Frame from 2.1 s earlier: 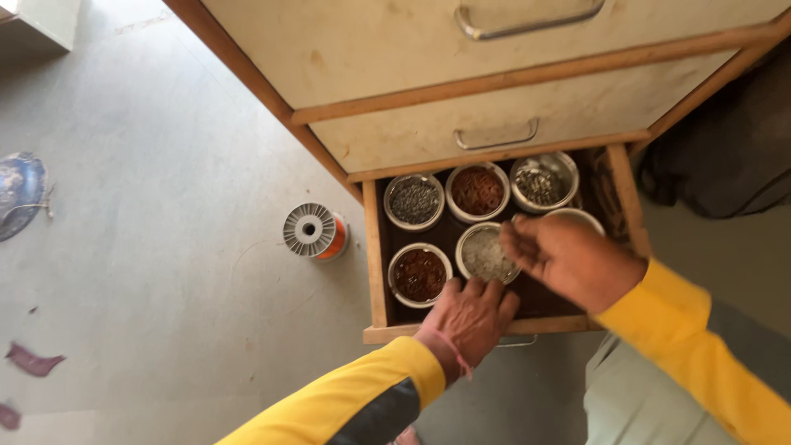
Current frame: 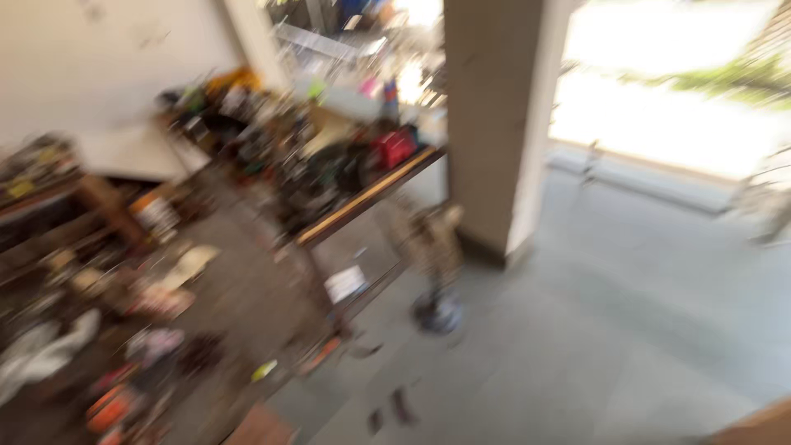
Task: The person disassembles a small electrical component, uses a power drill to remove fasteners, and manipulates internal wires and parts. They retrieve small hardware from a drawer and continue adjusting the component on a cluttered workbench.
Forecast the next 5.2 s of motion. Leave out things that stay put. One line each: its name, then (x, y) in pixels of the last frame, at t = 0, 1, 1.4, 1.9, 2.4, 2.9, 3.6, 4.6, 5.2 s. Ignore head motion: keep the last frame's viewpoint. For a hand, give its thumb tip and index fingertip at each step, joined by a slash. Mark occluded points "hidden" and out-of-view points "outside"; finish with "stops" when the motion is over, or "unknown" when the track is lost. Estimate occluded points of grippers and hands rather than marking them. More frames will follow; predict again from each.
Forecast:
round metal motor end cover: hidden (324, 155) (324, 155) (324, 155) (324, 155) (324, 155) (324, 155) (324, 155) (331, 181)
fan motor with copper windings: hidden (335, 138) (335, 138) (335, 138) (322, 143) (320, 143) (319, 138) (319, 139) (313, 135)
left hand: (461, 428)/(461, 417) (254, 253)/(258, 245) (234, 178)/(236, 175) (274, 119)/(278, 119) (300, 109)/(304, 108) (302, 112)/(306, 112) (304, 113)/(309, 112) (307, 120)/(310, 119) (299, 107)/(306, 105)
right hand: (438, 425)/(428, 426) (284, 275)/(279, 276) (262, 200)/(256, 202) (298, 153)/(295, 156) (304, 193)/(302, 191) (310, 189)/(308, 187) (315, 184)/(313, 184) (316, 187)/(313, 186) (336, 213)/(335, 211)

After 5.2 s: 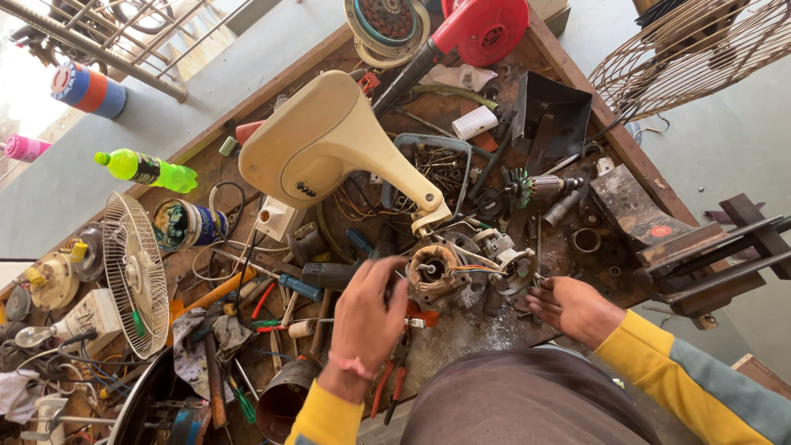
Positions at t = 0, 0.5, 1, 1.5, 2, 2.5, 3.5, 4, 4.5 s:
orange oil can with long spout: (424, 318) (424, 318) (396, 324) (393, 375) (420, 359) (427, 362) (438, 357) (426, 363) (373, 369)
round metal motor end cover: (518, 272) (519, 268) (520, 278) (510, 284) (512, 290) (510, 294) (504, 297) stops
left hand: (405, 279)/(402, 258) (430, 341)/(432, 340) (402, 338)/(416, 334) (371, 396)/(378, 402) (424, 367)/(413, 380) (426, 371)/(418, 382) (437, 375)/(434, 381) (427, 383)/(427, 387) (370, 395)/(375, 405)
right hand: (553, 283)/(545, 286) (543, 281)/(539, 286) (555, 289)/(546, 293) (540, 296)/(536, 301) (536, 306)/(548, 298) stops

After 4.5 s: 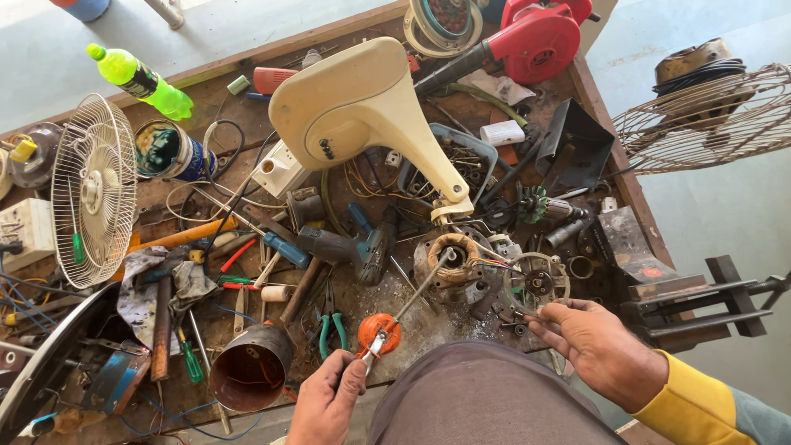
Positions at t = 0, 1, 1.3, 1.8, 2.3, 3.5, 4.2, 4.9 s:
orange oil can with long spout: (379, 335) (386, 339) (389, 339) (389, 342) (395, 343) (399, 345) (399, 345) (377, 331)
left hand: (361, 365)/(360, 377) (370, 364)/(367, 378) (372, 365)/(372, 378) (373, 368)/(372, 382) (376, 370)/(378, 384) (382, 376)/(383, 388) (381, 374)/(382, 387) (346, 356)/(365, 368)

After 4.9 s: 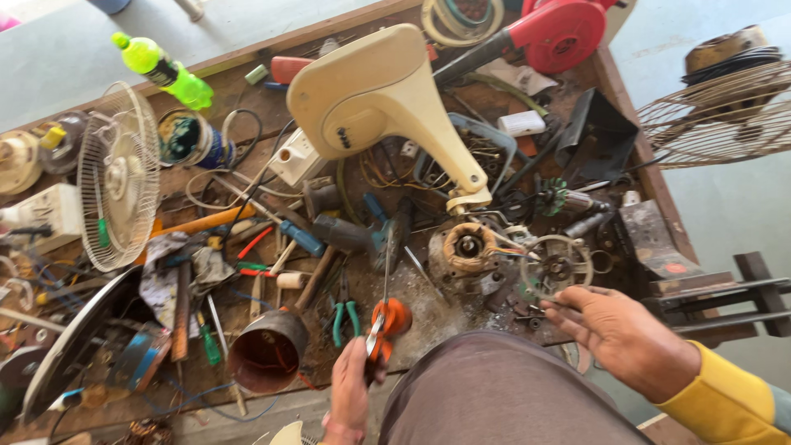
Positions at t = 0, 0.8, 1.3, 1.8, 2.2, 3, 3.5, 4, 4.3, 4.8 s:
orange oil can with long spout: (389, 320) (425, 300) (425, 300) (425, 300) (425, 300) (425, 300) (425, 300) (425, 300) (425, 300) hidden
round metal motor end cover: (555, 268) (539, 263) (510, 254) (486, 251) (493, 250) (481, 250) stops
fan motor with copper windings: (467, 251) (467, 251) (471, 263) (457, 251) (465, 258) (482, 271) (481, 272) (477, 271) (479, 271) (486, 271)
left hand: (358, 344)/(377, 357) (501, 311)/(495, 230) (516, 294)/(520, 223) (485, 277)/(503, 223) (508, 287)/(502, 208) (494, 285)/(498, 207) (485, 283)/(492, 209) (487, 286)/(485, 213) (478, 283)/(484, 214) (488, 284)/(480, 216)
right hand: (567, 291)/(555, 299) (543, 290)/(554, 283) (535, 277)/(531, 274) (530, 263)/(511, 263) (532, 255)/(517, 261) (532, 247)/(522, 255) (528, 243)/(523, 251) stops

